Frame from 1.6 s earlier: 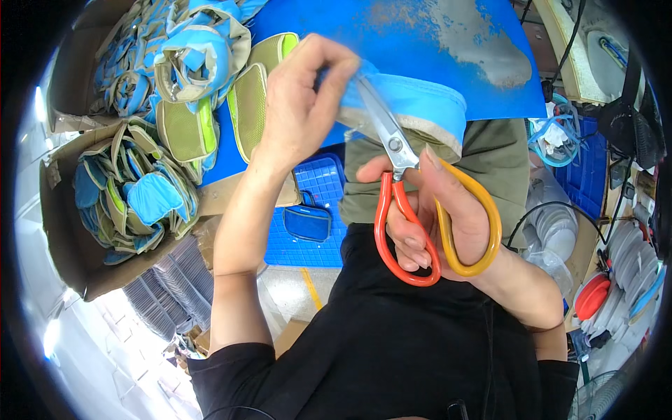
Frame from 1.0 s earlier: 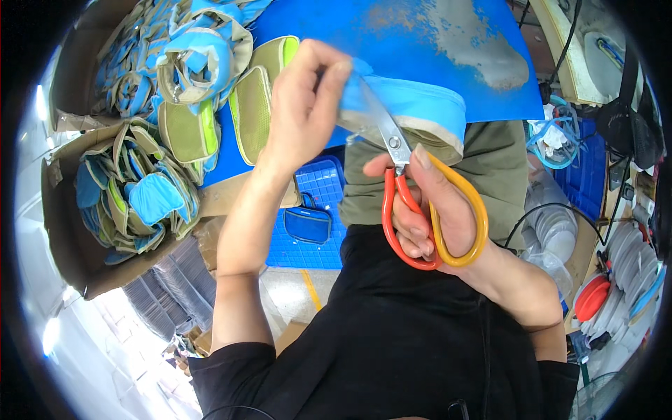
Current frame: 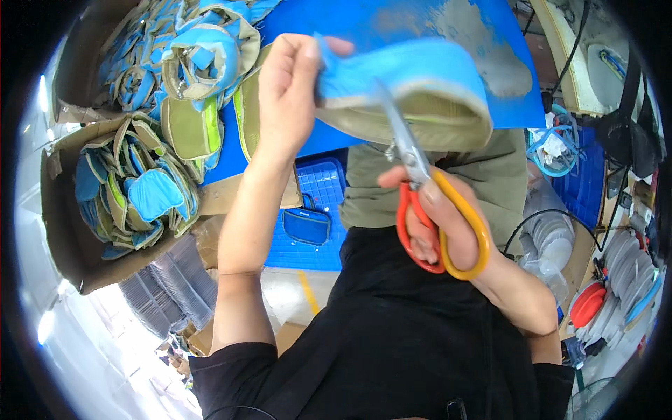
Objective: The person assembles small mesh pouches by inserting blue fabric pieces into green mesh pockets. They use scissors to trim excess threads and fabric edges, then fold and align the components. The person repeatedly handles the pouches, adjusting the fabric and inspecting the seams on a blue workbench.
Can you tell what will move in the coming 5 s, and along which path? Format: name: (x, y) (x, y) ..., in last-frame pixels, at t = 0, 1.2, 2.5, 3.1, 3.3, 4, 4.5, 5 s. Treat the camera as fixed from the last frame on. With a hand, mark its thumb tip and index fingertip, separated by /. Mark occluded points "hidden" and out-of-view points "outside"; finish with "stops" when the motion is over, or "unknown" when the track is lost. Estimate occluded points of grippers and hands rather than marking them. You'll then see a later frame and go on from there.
scissors with red and yellow handles: (422, 183) (475, 67) stops
green mesh pouch panel with blue backing: (407, 124) (410, 208) (350, 210) (401, 203) (382, 217) (406, 213) (381, 210) (380, 192)
blue and beige fabric loop: (401, 82) hidden (375, 168) (391, 169) (397, 170) (417, 171) (400, 176) (381, 181)
thin blue binding strip: hidden (441, 135) (486, 213) (488, 178) (474, 169) (487, 192) (463, 178) (471, 170)
left hand: (314, 44)/(328, 52) (412, 148)/(410, 140) (316, 165)/(297, 161) (441, 196)/(451, 174) (432, 187)/(427, 165) (404, 197)/(419, 161) (382, 181)/(405, 154) (388, 216)/(397, 171)
right hand: (421, 185)/(388, 188) (456, 156)/(443, 146) (526, 250)/(539, 253) (503, 205)/(503, 185) (498, 185)/(499, 169) (496, 204)/(513, 196) (495, 192)/(513, 186) (504, 179)/(527, 175)

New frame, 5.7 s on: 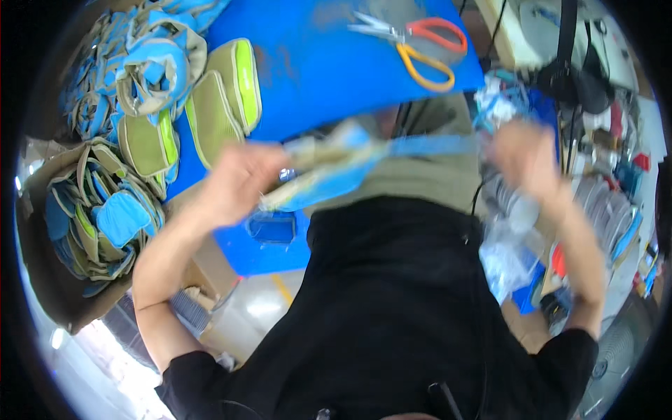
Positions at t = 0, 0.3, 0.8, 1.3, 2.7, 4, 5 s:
green mesh pouch panel with blue backing: (320, 181) (326, 141) (327, 156) (279, 198) (337, 114) (326, 132) (187, 42)
thin blue binding strip: (436, 145) (422, 110) (421, 112) (442, 148) (454, 80) (504, 19) (554, 180)
left hand: (293, 170)/(282, 184) (295, 108)/(300, 95) (357, 129)/(358, 111) (236, 148)/(240, 146) (346, 80)/(352, 46) (361, 98)/(353, 77) (137, 47)/(133, 48)
right hand: (478, 153)/(483, 134) (454, 139)/(475, 136) (471, 131)/(495, 123) (527, 159)/(531, 153) (470, 105)/(490, 99) (620, 70)/outside (560, 187)/(548, 200)

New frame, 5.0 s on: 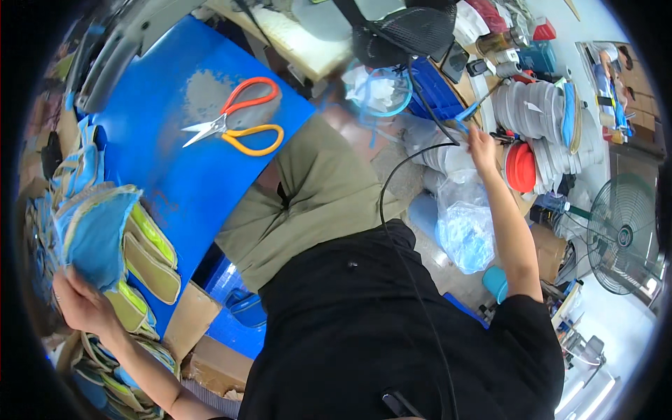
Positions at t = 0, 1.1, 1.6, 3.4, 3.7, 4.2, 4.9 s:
scissors with red and yellow handles: (232, 122) (232, 122) (232, 122) (261, 148) (249, 225) (251, 220) (252, 203)
green mesh pouch panel with blue backing: (97, 237) (177, 168) (168, 163) (233, 206) (231, 205) (229, 205) (225, 206)
blue and beige fabric loop: hidden (173, 186) (179, 184) (182, 210) stops
left hand: (72, 263)/(69, 262) (186, 188)/(186, 184) (174, 202)/(156, 187) (207, 196)/(201, 193) (205, 196)/(200, 193) (205, 196)/(200, 194) (200, 201)/(196, 199)
right hand: (471, 124)/(468, 143) (506, 99)/(510, 86) (207, 226)/(197, 180) (275, 159)/(258, 140) (251, 203)/(242, 227) (253, 202)/(242, 225) (251, 209)/(246, 205)

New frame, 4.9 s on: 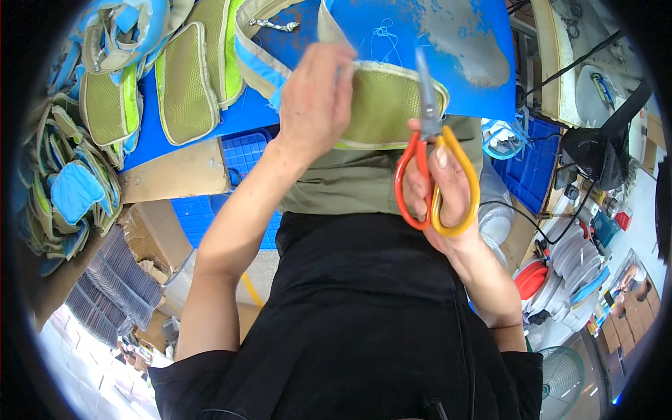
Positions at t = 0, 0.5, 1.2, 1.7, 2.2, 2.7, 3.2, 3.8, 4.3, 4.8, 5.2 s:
scissors with red and yellow handles: (432, 141) (397, 149) (395, 147) (397, 142) (445, 99) (488, 48) (475, 15) stops
green mesh pouch panel with blue backing: (383, 106) (386, 106) (386, 104) (387, 105) (409, 61) (409, 61) (401, 86) (380, 184) (366, 177) (368, 173) (364, 172)
blue and beige fabric loop: (281, 47) (281, 46) (282, 45) (283, 43) (175, 16) outside (218, 2) stops
left hand: (346, 67)/(346, 62) (347, 64)/(345, 59) (341, 60)/(339, 59) (333, 54)/(333, 51) unknown
right hand: (433, 147)/(406, 129) (421, 141)/(371, 143) (397, 152)/(375, 138) (408, 143)/(379, 132) (426, 122)/(444, 85) (483, 74)/(502, 41) (453, 41)/(454, 18) (433, 118)/(403, 121) (552, 133)/(534, 124) (483, 111)/(454, 112) (509, 138)/(507, 135)

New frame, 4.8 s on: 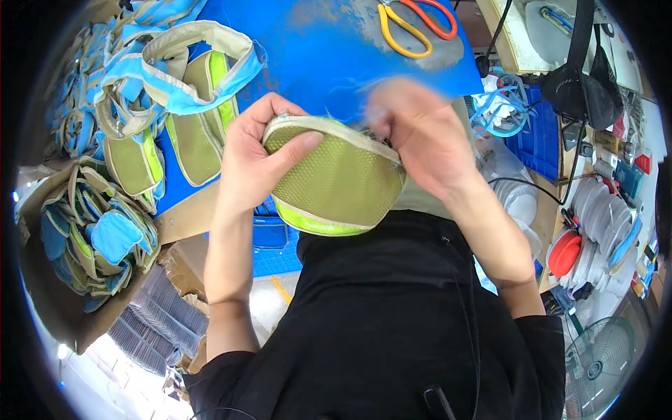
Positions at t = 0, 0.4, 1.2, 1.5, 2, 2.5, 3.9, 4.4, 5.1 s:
green mesh pouch panel with blue backing: (334, 175) (331, 175) (341, 136) (363, 147) (365, 181) (357, 135) (359, 101) (345, 97) (338, 100)
left hand: (318, 137)/(304, 124) (305, 135)/(292, 125) (276, 131)/(267, 102) (361, 132)/(358, 116) (343, 114)/(355, 138) (284, 110)/(289, 108) (269, 80)/(278, 73) (275, 83)/(276, 77) (231, 90)/(245, 83)
right hand: (405, 91)/(383, 103) (477, 109)/(477, 107) (397, 116)/(389, 111) (380, 136)/(376, 134) (386, 127)/(388, 151) (397, 136)/(396, 123) (425, 79)/(427, 70) (440, 78)/(438, 61) (430, 74)/(429, 63)

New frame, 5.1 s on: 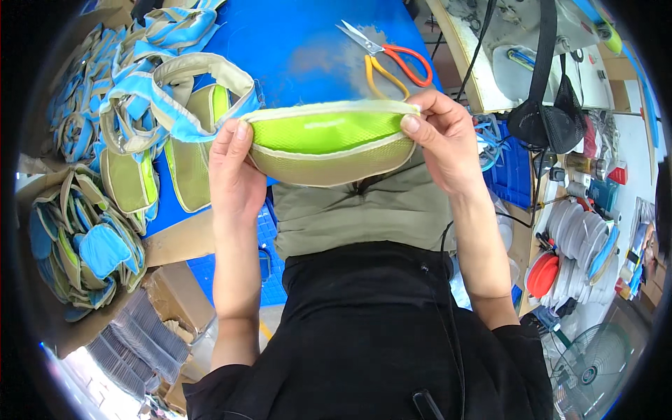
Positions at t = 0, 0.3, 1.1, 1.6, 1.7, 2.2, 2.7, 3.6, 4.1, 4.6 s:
green mesh pouch panel with blue backing: (330, 143) (335, 137) (331, 139) (295, 136) (240, 99) (94, 120) (102, 151) (105, 147) stops
blue and beige fabric loop: (204, 97) (204, 97) (204, 97) (204, 97) (204, 97) (204, 97) (204, 97) (282, 102) (295, 92) (303, 102)
left hand: (239, 126)/(251, 121) (247, 131)/(251, 124) (246, 123)/(266, 119) (210, 114)/(228, 103) (168, 102)/(190, 84) (68, 170)/(70, 148) (117, 160)/(105, 156) (202, 36)/(203, 22) (237, 60)/(247, 40) (278, 110)/(283, 87)
right hand: (404, 122)/(404, 111) (405, 111)/(406, 103) (407, 96)/(404, 92) (394, 93)/(377, 97) (398, 90)/(383, 93) (420, 105)/(408, 92) (390, 111)/(390, 89) (350, 148)/(315, 158) (321, 134)/(329, 91) (440, 80)/(435, 81)

